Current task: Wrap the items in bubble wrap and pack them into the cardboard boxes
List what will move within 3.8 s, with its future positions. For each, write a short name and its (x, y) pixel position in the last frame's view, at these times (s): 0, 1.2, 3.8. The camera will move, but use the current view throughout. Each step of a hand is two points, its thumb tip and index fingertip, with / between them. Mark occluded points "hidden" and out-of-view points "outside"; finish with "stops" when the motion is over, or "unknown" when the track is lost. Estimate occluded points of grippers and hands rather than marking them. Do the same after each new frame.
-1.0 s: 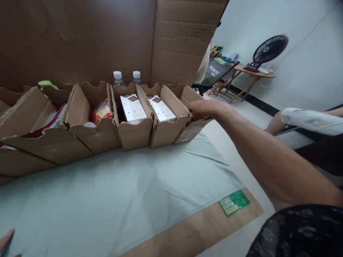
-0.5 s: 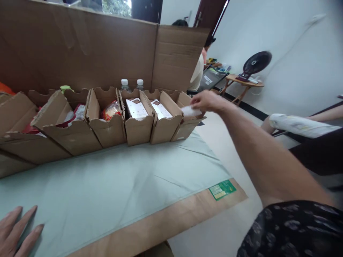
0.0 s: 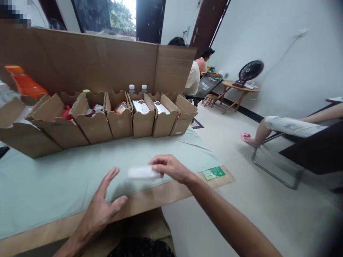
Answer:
bunch of bubble wrap pieces: (143, 172) (117, 163) (123, 168)
left hand: (120, 190)/(113, 167) (116, 163)/(118, 164) (120, 170)/(123, 168)
right hand: (151, 168)/(149, 168) (161, 104)/(164, 109) (137, 119)/(141, 118)

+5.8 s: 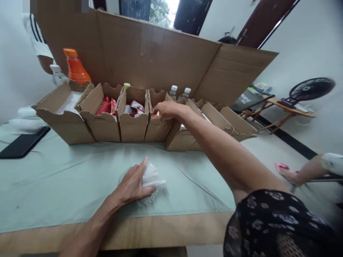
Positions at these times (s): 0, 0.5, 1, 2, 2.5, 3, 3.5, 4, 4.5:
bunch of bubble wrap pieces: (152, 180) (148, 174) (143, 169) (145, 174) (128, 180) (128, 178) (111, 177) (97, 183) (100, 179)
small bubble wrap roll: (128, 110) (128, 110) (128, 110) (145, 123) hidden hidden hidden hidden hidden
folded bubble wrap piece: (70, 103) (70, 103) (70, 103) (70, 103) (70, 103) (70, 103) (70, 103) (70, 103) (65, 96)
left hand: (150, 188)/(147, 158) (148, 179)/(145, 162) (144, 181)/(145, 168) (141, 188)/(144, 170) (115, 179)/(114, 150) (119, 177)/(117, 160) (104, 191)/(108, 168) (80, 185)/(83, 167) (85, 183)/(86, 163)
right hand: (162, 118)/(154, 115) (166, 104)/(165, 106) (150, 153)/(153, 158) (161, 121)/(163, 123) (118, 105)/(112, 107) (101, 112)/(103, 114) (138, 119)/(142, 123) (78, 117)/(77, 121) (68, 106)/(68, 104)

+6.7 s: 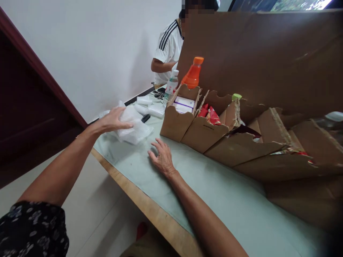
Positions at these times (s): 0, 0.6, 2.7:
right hand: (150, 152)/(149, 144) (144, 160)/(142, 148) unknown

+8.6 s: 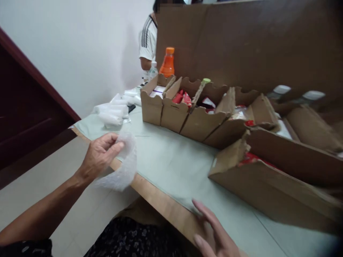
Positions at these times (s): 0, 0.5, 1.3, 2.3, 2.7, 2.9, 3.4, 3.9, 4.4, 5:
long bubble wrap sheet: (122, 164) (193, 202) (199, 206) (198, 209) (177, 197) (178, 184) (179, 180) (179, 176) (177, 180) (175, 189)
left hand: (123, 142)/(124, 143) (193, 181)/(188, 169) (174, 186)/(175, 170) (179, 185)/(180, 183) (164, 203)/(167, 187) (161, 194)/(166, 187) (164, 190)/(163, 187) (163, 183)/(159, 185) (168, 185)/(172, 181) (169, 184)/(171, 178)

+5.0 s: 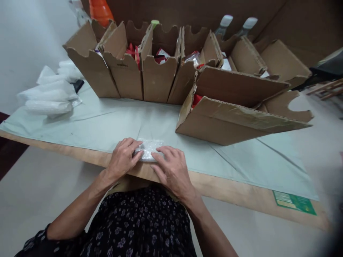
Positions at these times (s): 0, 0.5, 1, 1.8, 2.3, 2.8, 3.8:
open cardboard box of snack packets: (236, 109) (236, 109) (236, 109) (241, 118) (229, 113) (169, 139) (224, 163)
long bubble wrap sheet: (148, 151) (150, 159) (260, 159) (201, 120) hidden hidden (213, 172)
left hand: (140, 149)/(142, 143) (149, 162)/(152, 156) (197, 134)/(206, 101) (198, 125)/(210, 124) (187, 133)/(178, 103) (146, 160)/(141, 143) (191, 173)/(186, 160)
right hand: (154, 160)/(151, 152) (159, 173)/(157, 161) (277, 157)/(281, 148) (204, 117)/(207, 121) (299, 137)/(300, 125) (207, 168)/(208, 155) (288, 170)/(262, 153)

